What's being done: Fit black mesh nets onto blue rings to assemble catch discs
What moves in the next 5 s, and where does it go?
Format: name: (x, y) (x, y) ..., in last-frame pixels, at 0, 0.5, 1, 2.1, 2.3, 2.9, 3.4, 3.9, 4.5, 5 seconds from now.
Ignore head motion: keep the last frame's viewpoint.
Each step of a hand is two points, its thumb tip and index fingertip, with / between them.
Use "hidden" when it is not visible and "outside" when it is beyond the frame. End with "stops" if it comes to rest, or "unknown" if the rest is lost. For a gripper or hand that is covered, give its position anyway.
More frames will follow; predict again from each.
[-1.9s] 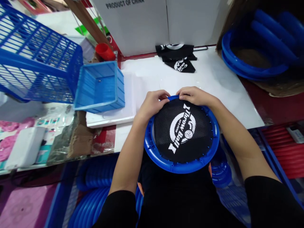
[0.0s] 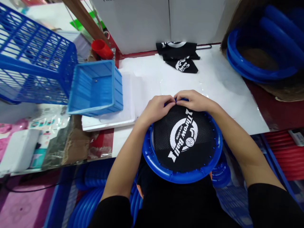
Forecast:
blue ring with black mesh net: (182, 141) (183, 141) (183, 141) (184, 135) (184, 140) (186, 120) (188, 137) (185, 135) stops
left hand: (173, 104)/(176, 106) (172, 104)/(174, 105) (170, 107)/(175, 108) (170, 107)/(169, 106) (173, 108)/(174, 110) (172, 106)/(164, 108) (176, 119)/(172, 117) (169, 103)/(169, 105) (167, 102)/(168, 105) (167, 101)/(168, 104)
right hand: (176, 103)/(177, 105) (174, 101)/(175, 104) (178, 101)/(178, 104) (197, 105)/(200, 107) (194, 101)/(192, 102) (194, 93)/(195, 96) (189, 110)/(185, 105) (189, 103)/(191, 102) (190, 102)/(193, 103) (189, 103)/(189, 103)

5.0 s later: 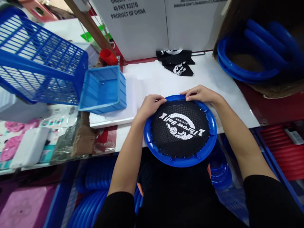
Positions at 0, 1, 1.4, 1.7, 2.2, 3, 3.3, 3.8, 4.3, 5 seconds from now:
blue ring with black mesh net: (181, 130) (180, 130) (180, 132) (182, 132) (183, 133) (183, 132) (183, 133) (183, 134) (182, 134) (181, 137)
left hand: (166, 100)/(166, 103) (166, 100)/(167, 102) (171, 107)/(173, 105) (175, 113)/(175, 106) (172, 102)/(173, 104) (171, 101)/(173, 101) (170, 101)/(174, 101) (175, 101)/(176, 104) (174, 100)/(174, 103) (173, 103)/(173, 106)
right hand: (185, 101)/(185, 101) (185, 101)/(185, 102) (185, 101)/(185, 101) (182, 106)/(179, 104) (180, 104)/(182, 104) (181, 99)/(182, 101) (181, 100)/(181, 102) (177, 102)/(178, 104) (176, 100)/(179, 103) (221, 68)/(222, 61)

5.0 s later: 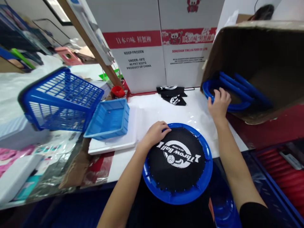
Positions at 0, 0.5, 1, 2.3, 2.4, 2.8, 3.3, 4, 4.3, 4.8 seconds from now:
blue ring with black mesh net: (177, 162) (174, 157) (179, 156) (161, 154) (158, 156) (154, 159) (147, 167) (149, 168) (151, 169) (152, 172)
blue plastic cover ring: (226, 94) (230, 72) (216, 97) (170, 157) (170, 147) (165, 149) (172, 143) (168, 155) (171, 155) (171, 159)
left hand: (169, 128)/(169, 131) (150, 195)/(156, 207) (180, 190)/(182, 188) (153, 187)/(167, 174) (157, 188)/(162, 170) (163, 189)/(161, 164) (147, 196)/(153, 150) (151, 200)/(150, 156) (154, 201)/(149, 156) (155, 206)/(149, 171)
right hand: (206, 100)/(207, 95) (248, 89)/(243, 91) (247, 123)/(241, 122) (215, 198)/(195, 170) (213, 189)/(195, 160) (204, 171)/(183, 151) (213, 168)/(194, 152) (215, 177)/(191, 162) (218, 179)/(194, 165) (219, 187)/(194, 173)

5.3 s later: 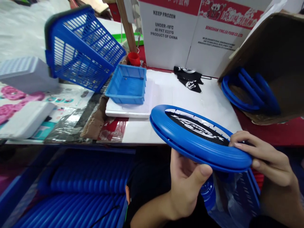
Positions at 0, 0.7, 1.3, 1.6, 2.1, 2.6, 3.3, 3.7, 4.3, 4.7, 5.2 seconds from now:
blue ring with black mesh net: (199, 141) (200, 140) (193, 143) (179, 146) (180, 139) (191, 132) (204, 135) (201, 132) (200, 131) (201, 132) (198, 134)
blue plastic cover ring: (201, 137) (200, 136) (195, 141) (181, 143) (180, 137) (192, 130) (206, 129) (199, 132) (199, 131) (200, 131) (196, 133)
left hand: (210, 164)/(187, 124) (209, 163)/(186, 125) (185, 166)/(178, 138) (168, 157)/(164, 146) (169, 154)/(163, 153) (192, 156)/(180, 135) (245, 158)/(193, 119) (248, 155)/(192, 113) (238, 155)/(188, 116) (232, 158)/(187, 119) (223, 158)/(191, 122)
right hand: (252, 162)/(236, 146) (253, 162)/(238, 143) (234, 173)/(217, 156) (201, 177)/(191, 170) (192, 173)/(181, 167) (218, 162)/(210, 149) (252, 153)/(241, 137) (246, 153)/(233, 137) (246, 155)/(234, 140) (248, 158)/(236, 142) (244, 160)/(229, 145)

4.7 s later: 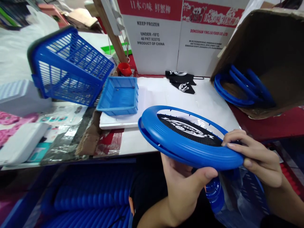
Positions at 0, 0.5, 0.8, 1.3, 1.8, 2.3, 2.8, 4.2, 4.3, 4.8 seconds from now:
blue ring with black mesh net: (190, 141) (188, 143) (186, 143) (182, 141) (179, 140) (177, 138) (178, 143) (175, 173) (176, 171) (183, 166)
blue plastic cover ring: (192, 136) (189, 139) (186, 141) (182, 140) (179, 139) (177, 138) (178, 141) (175, 178) (176, 175) (184, 171)
left hand: (220, 167)/(177, 127) (210, 169)/(182, 129) (196, 168)/(178, 135) (176, 153)/(169, 144) (172, 159)/(165, 155) (170, 164)/(163, 153) (166, 170)/(163, 158) (151, 177)/(149, 165) (152, 182)/(154, 165) (165, 184)/(169, 168)
right hand: (242, 160)/(227, 146) (238, 162)/(221, 150) (232, 167)/(214, 154) (206, 167)/(193, 164) (200, 166)/(195, 158) (207, 150)/(203, 150) (211, 155)/(212, 147) (201, 185)/(195, 173) (201, 184)/(195, 172) (209, 173)/(201, 165)

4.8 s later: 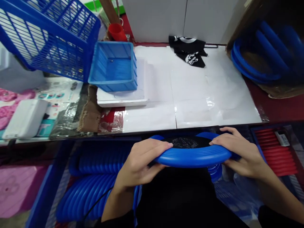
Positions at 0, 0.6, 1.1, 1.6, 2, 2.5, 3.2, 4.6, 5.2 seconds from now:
blue ring with black mesh net: (189, 146) (194, 146) (205, 145) (203, 143) (201, 147) (195, 151) (180, 151) (185, 149) (183, 152)
blue plastic cover ring: (189, 150) (194, 150) (205, 149) (202, 147) (201, 150) (195, 155) (180, 156) (185, 154) (183, 156)
left hand: (169, 162)/(174, 147) (166, 161)/(166, 143) (176, 157)/(179, 139) (175, 150)/(180, 135) (185, 161)/(189, 143) (185, 171)/(188, 152) (154, 168)/(159, 151) (184, 165)/(186, 152) (165, 167)/(168, 147)
right hand: (216, 154)/(209, 146) (227, 151)/(219, 137) (222, 157)/(216, 143) (232, 146)/(226, 132) (219, 156)/(213, 143) (215, 178)/(208, 152) (203, 170)/(201, 147) (199, 168)/(195, 151) (203, 169)/(199, 148)

